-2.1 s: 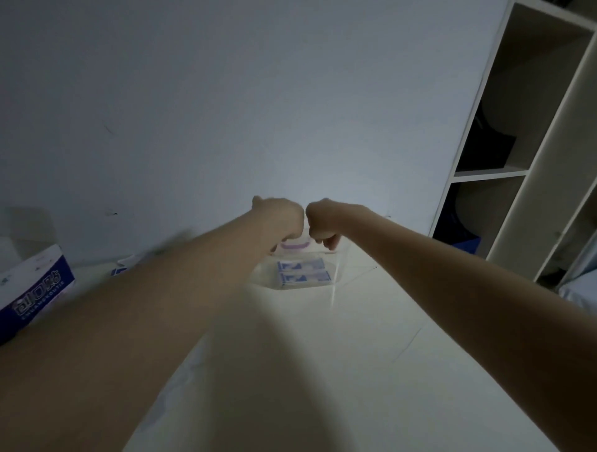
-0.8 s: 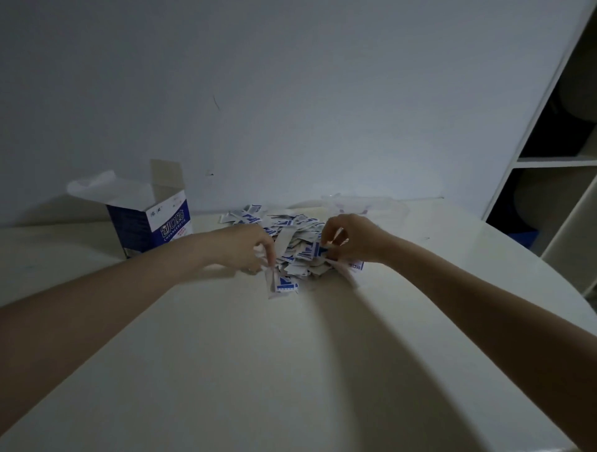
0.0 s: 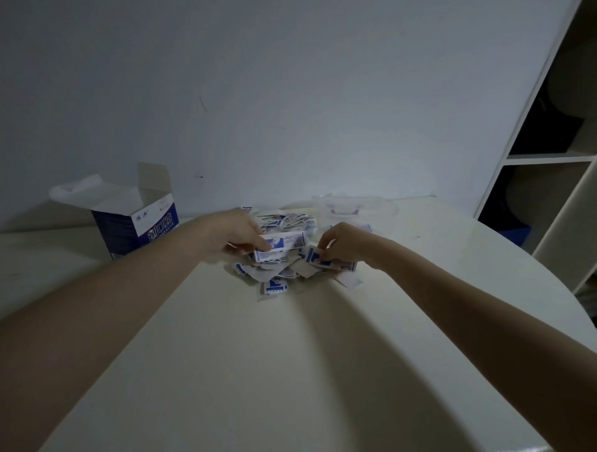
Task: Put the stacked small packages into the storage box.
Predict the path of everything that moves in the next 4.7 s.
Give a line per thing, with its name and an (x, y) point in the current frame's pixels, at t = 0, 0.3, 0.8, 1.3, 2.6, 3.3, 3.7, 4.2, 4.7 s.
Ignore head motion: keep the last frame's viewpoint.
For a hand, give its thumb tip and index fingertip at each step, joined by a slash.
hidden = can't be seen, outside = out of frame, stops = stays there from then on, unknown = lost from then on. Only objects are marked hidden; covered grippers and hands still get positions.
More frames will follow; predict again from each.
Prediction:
stack of blue-and-white bandage packets: (330, 260) (292, 235) (302, 216) (282, 208) (311, 217) (355, 255) (356, 256) (357, 200) (352, 226)
left hand: (269, 249)/(264, 244) (250, 239)/(241, 242) (239, 222)/(239, 215) (271, 208)/(265, 205) (310, 218)/(311, 217) (338, 253)/(340, 253) (336, 246)/(337, 254) (338, 193)/(334, 190) (339, 212)/(331, 218)
right hand: (318, 255)/(315, 251) (278, 227)/(281, 227) (295, 205)/(297, 215) (275, 210)/(274, 212) (316, 221)/(328, 234) (378, 266)/(376, 263) (376, 257)/(372, 262) (369, 194)/(368, 194) (363, 229)/(371, 225)

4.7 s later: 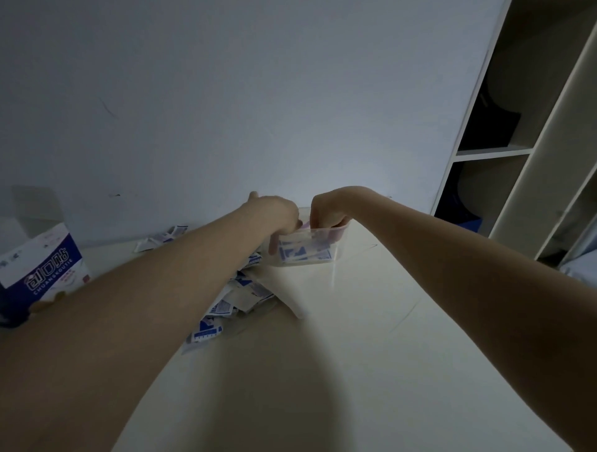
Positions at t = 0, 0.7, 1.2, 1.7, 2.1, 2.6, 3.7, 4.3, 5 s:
stack of blue-and-white bandage packets: hidden hidden (295, 292) (283, 260) (253, 252) (217, 275) (282, 271) (259, 295) (250, 266)
left hand: (289, 227)/(280, 235) (301, 196)/(287, 218) (248, 327)/(250, 290) (216, 238)/(215, 244) (220, 293)/(199, 283) (201, 270)/(205, 262) (197, 292)/(198, 286) (224, 319)/(185, 315) (210, 330)/(191, 328)
right hand: (317, 243)/(326, 238) (311, 205)/(316, 214) (281, 292)/(292, 289) (279, 251)/(279, 259) (245, 239)/(243, 226) (222, 266)/(216, 257) (270, 269)/(266, 265) (244, 290)/(253, 290) (239, 261)/(241, 268)

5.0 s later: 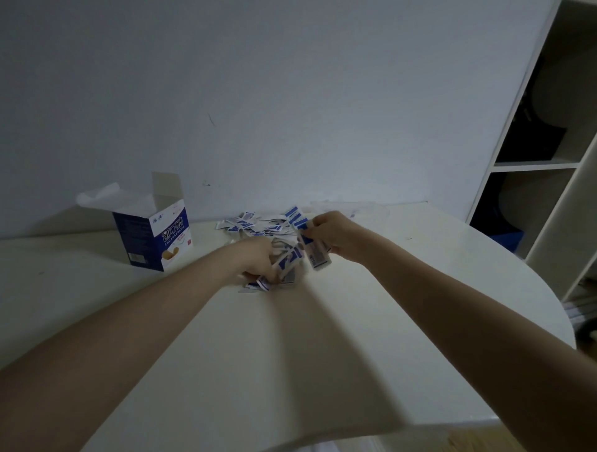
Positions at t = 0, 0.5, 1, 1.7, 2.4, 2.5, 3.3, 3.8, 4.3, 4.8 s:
stack of blue-and-white bandage packets: (309, 239) (299, 228) (300, 219) (322, 217) (330, 237) (327, 245) (342, 254) (344, 231) (348, 210) (350, 222)
left hand: (277, 283)/(265, 278) (291, 237)/(283, 242) (300, 237)/(291, 240) (278, 222)/(277, 227) (316, 250)/(316, 245) (315, 256)/(315, 253) (307, 254)/(311, 260) (321, 225)/(319, 225) (334, 211)/(326, 209) (327, 222)/(327, 217)
right hand: (300, 234)/(303, 238) (301, 224)/(298, 226) (288, 217)/(286, 218) (311, 216)/(312, 210) (336, 223)/(335, 220) (333, 235)/(333, 232) (357, 251)/(354, 256) (356, 228)/(352, 226) (362, 209)/(363, 206) (365, 217)/(366, 210)

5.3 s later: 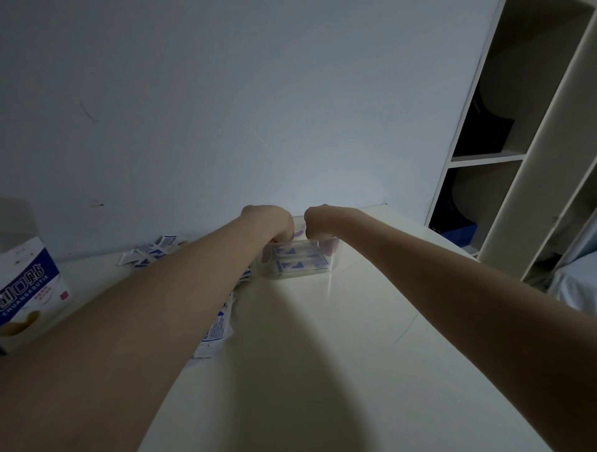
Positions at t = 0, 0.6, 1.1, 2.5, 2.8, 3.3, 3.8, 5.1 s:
stack of blue-and-white bandage packets: hidden hidden (231, 301) (259, 275) (256, 263) (238, 296) (257, 300) (262, 293)
left hand: (278, 239)/(271, 242) (251, 222)/(245, 230) (190, 319)/(204, 302) (213, 302)/(218, 302) (193, 283)/(197, 283) (206, 300)/(212, 302) (198, 332)/(235, 315) (235, 311)/(233, 291)
right hand: (314, 237)/(319, 237) (260, 211)/(260, 222) (234, 315)/(243, 308) (252, 265)/(252, 257) (247, 254)/(245, 259) (244, 277)/(239, 276) (270, 290)/(267, 291) (278, 288)/(272, 286)

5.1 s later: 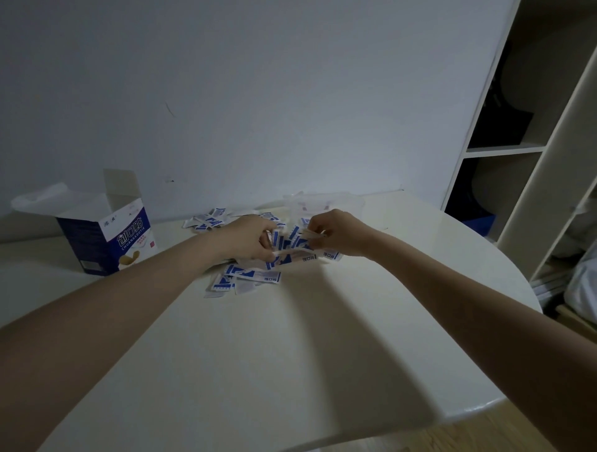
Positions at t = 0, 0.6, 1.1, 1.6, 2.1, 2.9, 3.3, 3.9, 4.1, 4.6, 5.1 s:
stack of blue-and-white bandage packets: (298, 246) (302, 254) (311, 256) (311, 255) (312, 255) (324, 219) (325, 224) stops
stack of blue-and-white bandage packets: (255, 275) (255, 275) (255, 275) (255, 275) (255, 275) (255, 275) (255, 275) (255, 275) (255, 275) (266, 273) (282, 254)
left hand: (278, 259)/(276, 244) (286, 272)/(286, 248) (291, 256)/(290, 246) (288, 253)/(288, 250) (287, 254)/(287, 252) (303, 206)/(301, 204) (323, 197)/(310, 215) (326, 196)/(312, 218) (328, 174)/(308, 195) (226, 280)/(246, 261) (211, 282)/(245, 277)
right hand: (310, 242)/(306, 240) (314, 261)/(294, 227) (340, 252)/(333, 257) (321, 257)/(325, 260) (330, 252)/(329, 259) (341, 215)/(346, 204) (344, 218)/(348, 204) (343, 210)/(342, 213) (340, 190)/(343, 200) (254, 280)/(272, 267) (276, 249)/(276, 264)

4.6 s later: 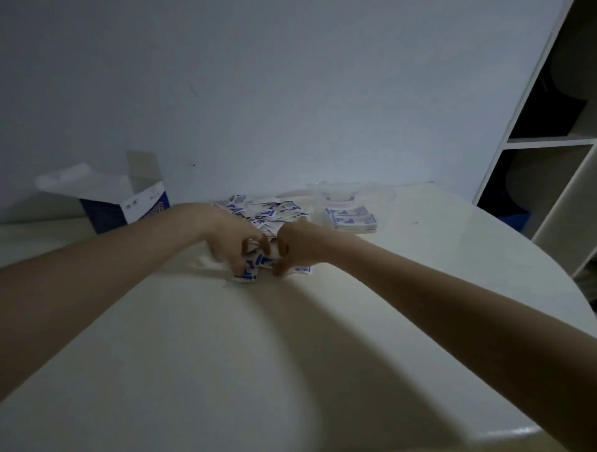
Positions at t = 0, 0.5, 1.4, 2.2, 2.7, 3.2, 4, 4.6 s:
stack of blue-and-white bandage packets: (285, 267) (302, 247) (267, 243) (260, 263) (296, 269) (297, 231) (317, 213) (317, 226)
left hand: (242, 272)/(264, 252) (227, 274)/(263, 270) (246, 239)/(246, 222) (238, 271)/(232, 267) (267, 281)/(255, 253) (252, 246)/(254, 246) (257, 219)/(259, 215) (302, 276)/(287, 266)
right hand: (272, 274)/(290, 260) (296, 242)/(295, 257) (274, 243)/(275, 242) (258, 265)/(257, 255) (306, 268)/(302, 262) (311, 220)/(311, 219) (308, 203)/(305, 215) (314, 225)/(308, 215)

